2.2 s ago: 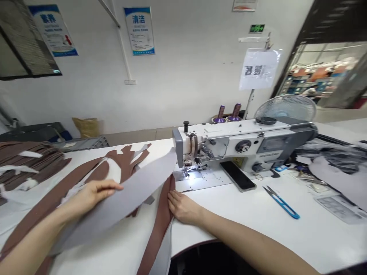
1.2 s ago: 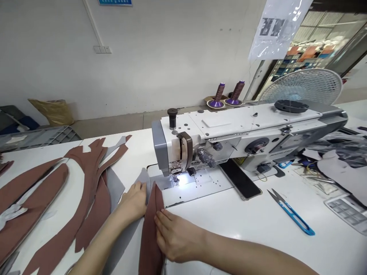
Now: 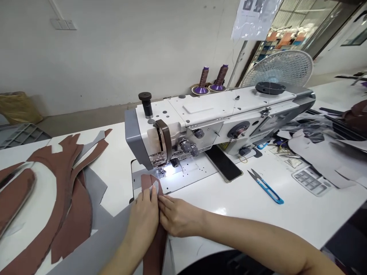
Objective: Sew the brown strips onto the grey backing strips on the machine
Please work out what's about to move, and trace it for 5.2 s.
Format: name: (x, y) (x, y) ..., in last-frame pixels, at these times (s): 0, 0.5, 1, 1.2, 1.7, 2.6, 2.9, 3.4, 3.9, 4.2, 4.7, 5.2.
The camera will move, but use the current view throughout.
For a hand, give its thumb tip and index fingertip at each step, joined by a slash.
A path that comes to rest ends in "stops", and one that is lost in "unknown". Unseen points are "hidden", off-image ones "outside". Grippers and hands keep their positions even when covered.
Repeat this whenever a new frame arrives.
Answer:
curved grey backing strip: (100, 243) (106, 227) (106, 228) (104, 228) (106, 228) (137, 243) (138, 244) (139, 238) (140, 235) (140, 235) (139, 234) (140, 227)
long brown fabric strip: (156, 248) (160, 235) (162, 233) (162, 234) (163, 237) (155, 235) (155, 235) (154, 234) (155, 232) (155, 231) (154, 227) (156, 222)
left hand: (148, 203)/(154, 188) (155, 188)/(159, 178) (158, 185)/(161, 181) (159, 185)/(162, 181) (155, 189)/(159, 179) (156, 188)/(162, 178) (157, 188)/(163, 181) (158, 187)/(163, 182) (158, 187)/(163, 178) stops
right hand: (162, 216)/(162, 213) (166, 201)/(167, 201) (166, 200)/(166, 199) (167, 200)/(165, 199) (168, 203)/(172, 206) (167, 201)/(167, 200) (166, 201)/(166, 198) (166, 200)/(165, 197) (165, 198)/(164, 195) stops

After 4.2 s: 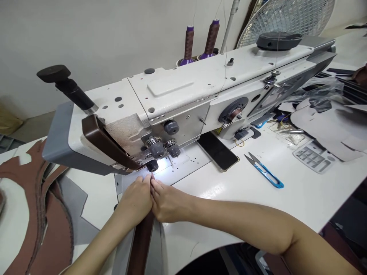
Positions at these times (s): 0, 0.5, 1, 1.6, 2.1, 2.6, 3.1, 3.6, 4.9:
curved grey backing strip: (124, 248) (123, 247) (125, 239) (132, 181) (132, 180) (133, 179) (134, 179) (134, 177) (128, 182)
long brown fabric strip: (142, 239) (142, 235) (143, 229) (147, 225) (149, 215) (149, 195) (151, 191) (150, 187) (148, 190)

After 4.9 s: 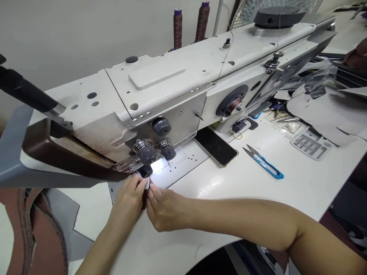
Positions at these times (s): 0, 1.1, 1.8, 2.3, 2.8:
curved grey backing strip: (122, 188) hidden (115, 184) (94, 144) (92, 149)
long brown fabric strip: (144, 194) hidden hidden (81, 129) (84, 134)
left hand: (139, 188)/(148, 184) (136, 182)/(142, 175) (134, 179)/(141, 177) (135, 179)/(145, 181) (136, 180)/(144, 182)
right hand: (151, 204)/(149, 200) (147, 200)/(139, 190) (151, 201)/(139, 191) (151, 200)/(136, 194) (148, 200)/(132, 197)

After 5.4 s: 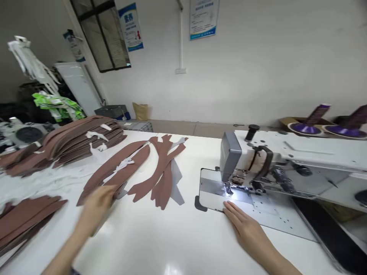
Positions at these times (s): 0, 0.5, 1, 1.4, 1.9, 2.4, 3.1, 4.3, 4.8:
long brown fabric strip: (156, 173) (162, 161) (164, 159) (202, 202) (213, 200) (215, 212) (223, 221) (221, 219) (221, 219)
curved grey backing strip: (122, 178) (122, 178) (122, 178) (122, 178) (115, 180) (139, 191) (193, 215) (202, 188) (202, 188)
left hand: (125, 184)/(127, 185) (161, 171)/(160, 169) (163, 171)/(170, 167) unknown
right hand: (237, 219)/(222, 208) (240, 220)/(221, 208) (237, 221)/(219, 205) (203, 210)/(192, 200) (216, 223)/(203, 209) (218, 221)/(207, 205) (220, 255)/(213, 233) (232, 188)/(230, 192) (232, 188)/(230, 190)

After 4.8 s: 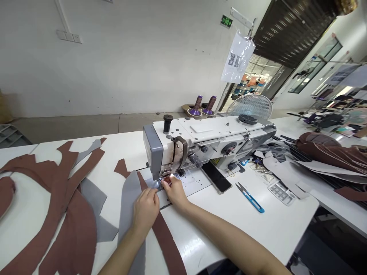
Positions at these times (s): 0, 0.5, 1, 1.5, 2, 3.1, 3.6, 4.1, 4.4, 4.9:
blue thread snips: (251, 199) (251, 199) (251, 199) (246, 192) (219, 206) (201, 180) stops
left hand: (153, 193)/(158, 191) (153, 192)/(161, 186) (172, 203)/(175, 209) (160, 194)/(162, 198) (160, 195)/(163, 197) (156, 183)/(157, 182) (156, 183)/(157, 183) stops
right hand: (165, 180)/(164, 182) (162, 195)/(162, 198) (194, 216)/(195, 221) (248, 195)/(245, 191) (216, 202)/(213, 191) (180, 192)/(175, 191) stops

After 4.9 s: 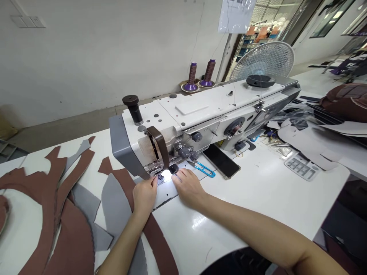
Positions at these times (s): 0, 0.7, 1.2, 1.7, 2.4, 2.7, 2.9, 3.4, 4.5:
long brown fabric strip: (151, 228) (151, 228) (151, 228) (151, 228) (151, 228) (151, 228) (151, 228) (148, 234) (170, 249)
curved grey backing strip: (118, 216) (118, 216) (118, 216) (118, 216) (118, 216) (118, 216) (118, 216) (129, 247) (156, 252)
blue thread snips: (202, 168) (202, 168) (202, 168) (199, 170) (175, 183) (174, 183) (199, 167) (201, 164) (201, 164)
left hand: (153, 179)/(157, 180) (154, 179)/(156, 178) (162, 185)/(159, 184) (160, 200)/(157, 197) (162, 199)/(159, 200) (164, 199)/(161, 201) (148, 204)/(147, 201) (120, 202)/(121, 188) (155, 206)/(153, 188)
right hand: (179, 182)/(175, 183) (163, 176)/(164, 176) (167, 211)/(168, 213) (198, 171)/(192, 168) (171, 185)/(168, 186) (168, 186)/(163, 182) (184, 172)/(179, 167) (133, 218)/(131, 212) (166, 235)/(161, 224)

